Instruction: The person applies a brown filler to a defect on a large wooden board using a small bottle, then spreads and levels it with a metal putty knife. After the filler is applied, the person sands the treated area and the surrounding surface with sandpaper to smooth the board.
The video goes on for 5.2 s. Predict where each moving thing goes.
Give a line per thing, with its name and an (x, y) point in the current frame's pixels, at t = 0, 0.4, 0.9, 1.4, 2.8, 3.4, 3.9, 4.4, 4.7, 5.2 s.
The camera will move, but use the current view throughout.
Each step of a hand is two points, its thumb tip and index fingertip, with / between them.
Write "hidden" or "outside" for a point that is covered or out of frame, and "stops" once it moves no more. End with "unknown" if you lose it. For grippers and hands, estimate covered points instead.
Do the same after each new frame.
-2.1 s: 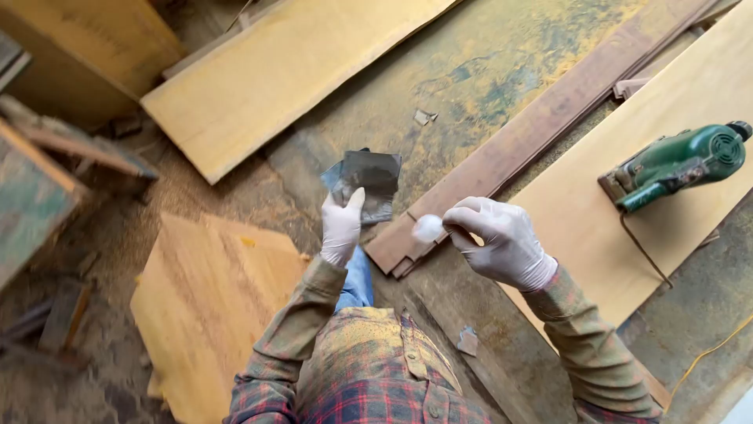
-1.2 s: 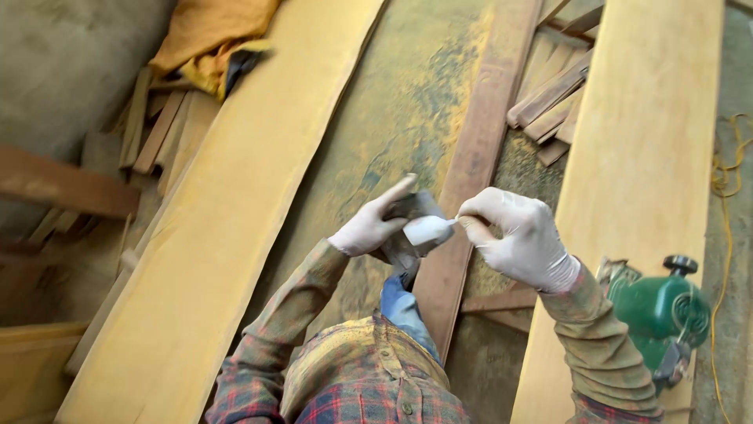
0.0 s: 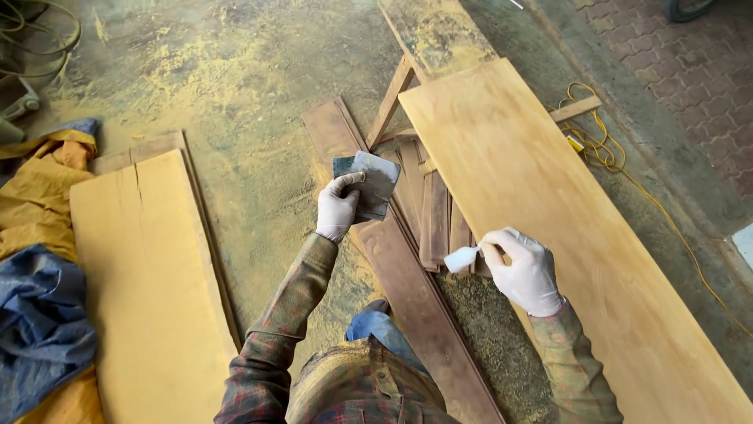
small white squeeze bottle: (461, 258) (461, 145) (439, 82) (426, 53) (358, 40) (359, 40) (347, 61) (370, 88) (373, 114) (391, 156)
stack of blue-grey sandpaper pieces: (366, 184) (405, 49) (457, 80) (449, 78) stops
flat metal putty scraper: (374, 184) (409, 50) (459, 80) hidden hidden hidden hidden hidden hidden hidden
tiny dark bottle cap: hidden hidden hidden hidden hidden (419, 62) (455, 103) (457, 110) stops
left hand: (359, 193)/(363, 180) (389, 65)/(397, 28) (441, 86)/(457, 61) (441, 57)/(449, 69) (365, 47)/(369, 53) (364, 41)/(369, 43) (360, 61)/(363, 65) (383, 84)/(388, 89) (386, 108)/(391, 112) (395, 66)/(401, 72)
right hand: (488, 244)/(488, 243) (493, 144)/(493, 139) (464, 91)/(468, 83) (454, 54)/(458, 44) (375, 46)/(378, 33) (416, 54)/(419, 53) (454, 97)/(456, 93) (440, 122)/(439, 122) (357, 113)/(381, 119) (380, 153)/(400, 154)

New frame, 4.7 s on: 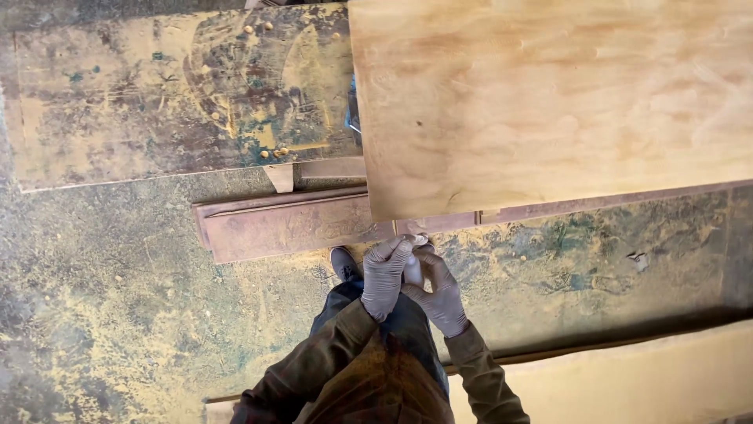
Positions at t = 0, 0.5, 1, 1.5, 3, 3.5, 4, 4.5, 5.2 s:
small white squeeze bottle: (413, 267) (476, 257) (476, 241) (468, 230) (455, 241) (463, 234) (463, 222) (472, 225) (478, 225)
left hand: (409, 246)/(416, 240) (349, 216)/(362, 208) (376, 224)/(373, 206) (381, 222)/(379, 212) (448, 246)/(447, 231) (436, 250)/(434, 231) (395, 230)/(395, 208) (395, 227)/(392, 211) (392, 220)/(395, 200)
right hand: (400, 288)/(414, 254) (460, 267)/(479, 246) (466, 249)/(490, 232) (463, 239)/(479, 218) (443, 253)/(463, 233) (459, 244)/(472, 223) (466, 235)/(474, 212) (471, 237)/(482, 215) (477, 237)/(487, 215)

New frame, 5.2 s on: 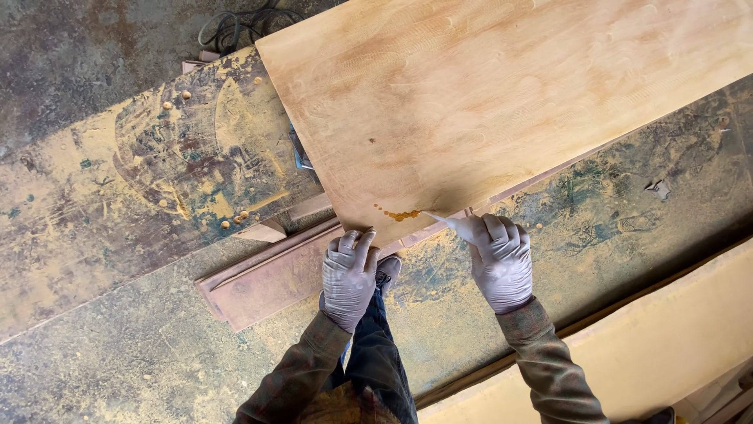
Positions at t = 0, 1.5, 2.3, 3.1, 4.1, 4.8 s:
small white squeeze bottle: (468, 228) (506, 221) (530, 216) (553, 208) (576, 201) (566, 206)
left hand: (377, 253)/(372, 231) (377, 252)/(374, 232) (378, 254)/(374, 233) (374, 256)/(375, 246) (375, 257)/(374, 249) (375, 256)/(373, 241)
right hand: (472, 241)/(474, 216) (505, 233)/(513, 210) (527, 226)/(537, 204) (551, 218)/(564, 196) (574, 209)/(588, 195) (563, 215)/(577, 198)

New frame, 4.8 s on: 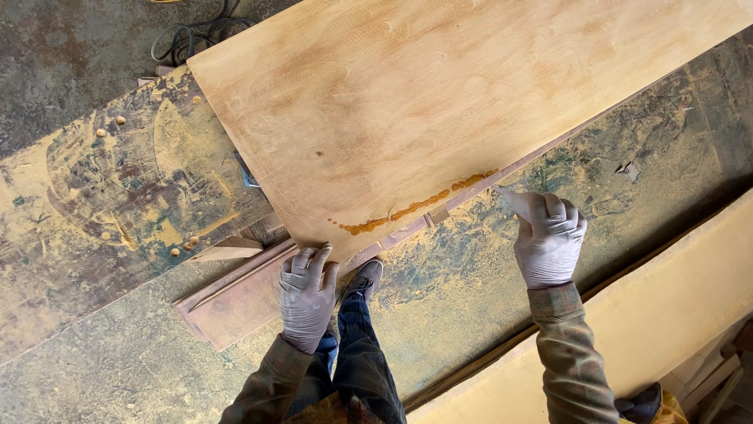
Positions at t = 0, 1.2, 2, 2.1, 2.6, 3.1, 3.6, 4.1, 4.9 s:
small white squeeze bottle: (521, 204) (485, 217) (449, 229) (443, 229) (424, 234) (403, 236) (413, 235) (449, 227) (504, 211)
right hand: (520, 213)/(530, 196) (486, 224)/(490, 206) (454, 237)/(453, 217) (450, 240)/(448, 218) (431, 244)/(427, 224) (413, 246)/(405, 223) (422, 246)/(416, 222) (456, 239)/(454, 215) (500, 220)/(509, 202)

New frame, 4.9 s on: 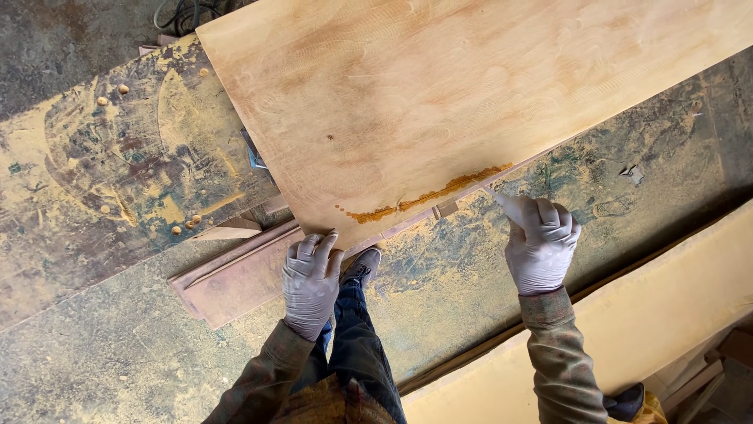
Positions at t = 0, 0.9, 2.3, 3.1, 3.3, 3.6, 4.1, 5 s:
small white squeeze bottle: (515, 208) (239, 278) outside stops
flat metal putty scraper: hidden hidden (174, 228) (166, 245) (163, 262) (178, 237) (189, 212) (179, 212)
left hand: (340, 254)/(333, 233) (257, 280)/(243, 256) (167, 239)/(182, 232) (139, 252)/(157, 247) (141, 257)/(156, 245) (145, 250)/(158, 240) (114, 235)/(112, 220) (113, 251)/(104, 205)
right hand: (510, 217)/(522, 200) (269, 293)/(259, 248) (146, 245)/(162, 194) (158, 242)/(166, 226) (155, 243)/(181, 230) (160, 267)/(179, 247) (191, 229)/(188, 222) (178, 228)/(179, 220)

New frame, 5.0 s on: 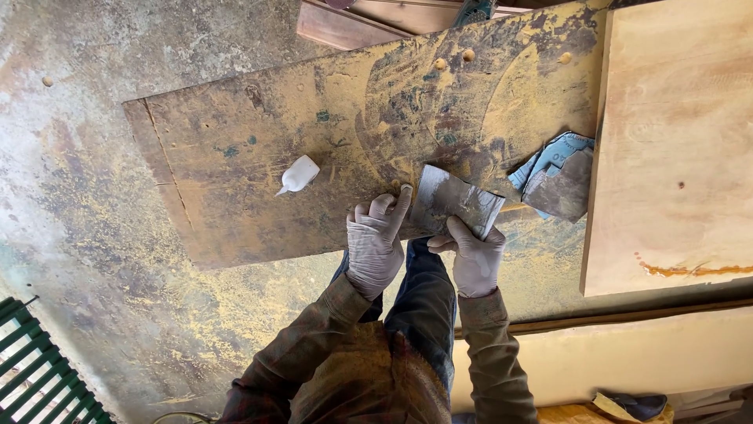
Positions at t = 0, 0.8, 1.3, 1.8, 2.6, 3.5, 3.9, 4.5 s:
flat metal putty scraper: (455, 204) (631, 286) (695, 284) (690, 290) (696, 291) (712, 299) (750, 299) outside
left hand: (391, 229)/(407, 189) (490, 273)/(502, 254) (598, 309)/(613, 291) (608, 308)/(632, 290) (606, 284)/(672, 276) (636, 289)/(700, 263) (665, 283)/(742, 268) (692, 274)/outside
right hand: (453, 222)/(452, 213) (627, 300)/(628, 287) (689, 298)/(687, 295) (688, 301)/(683, 297) (685, 302)/(681, 299) (700, 312)/(697, 306) (734, 312)/(732, 305) outside

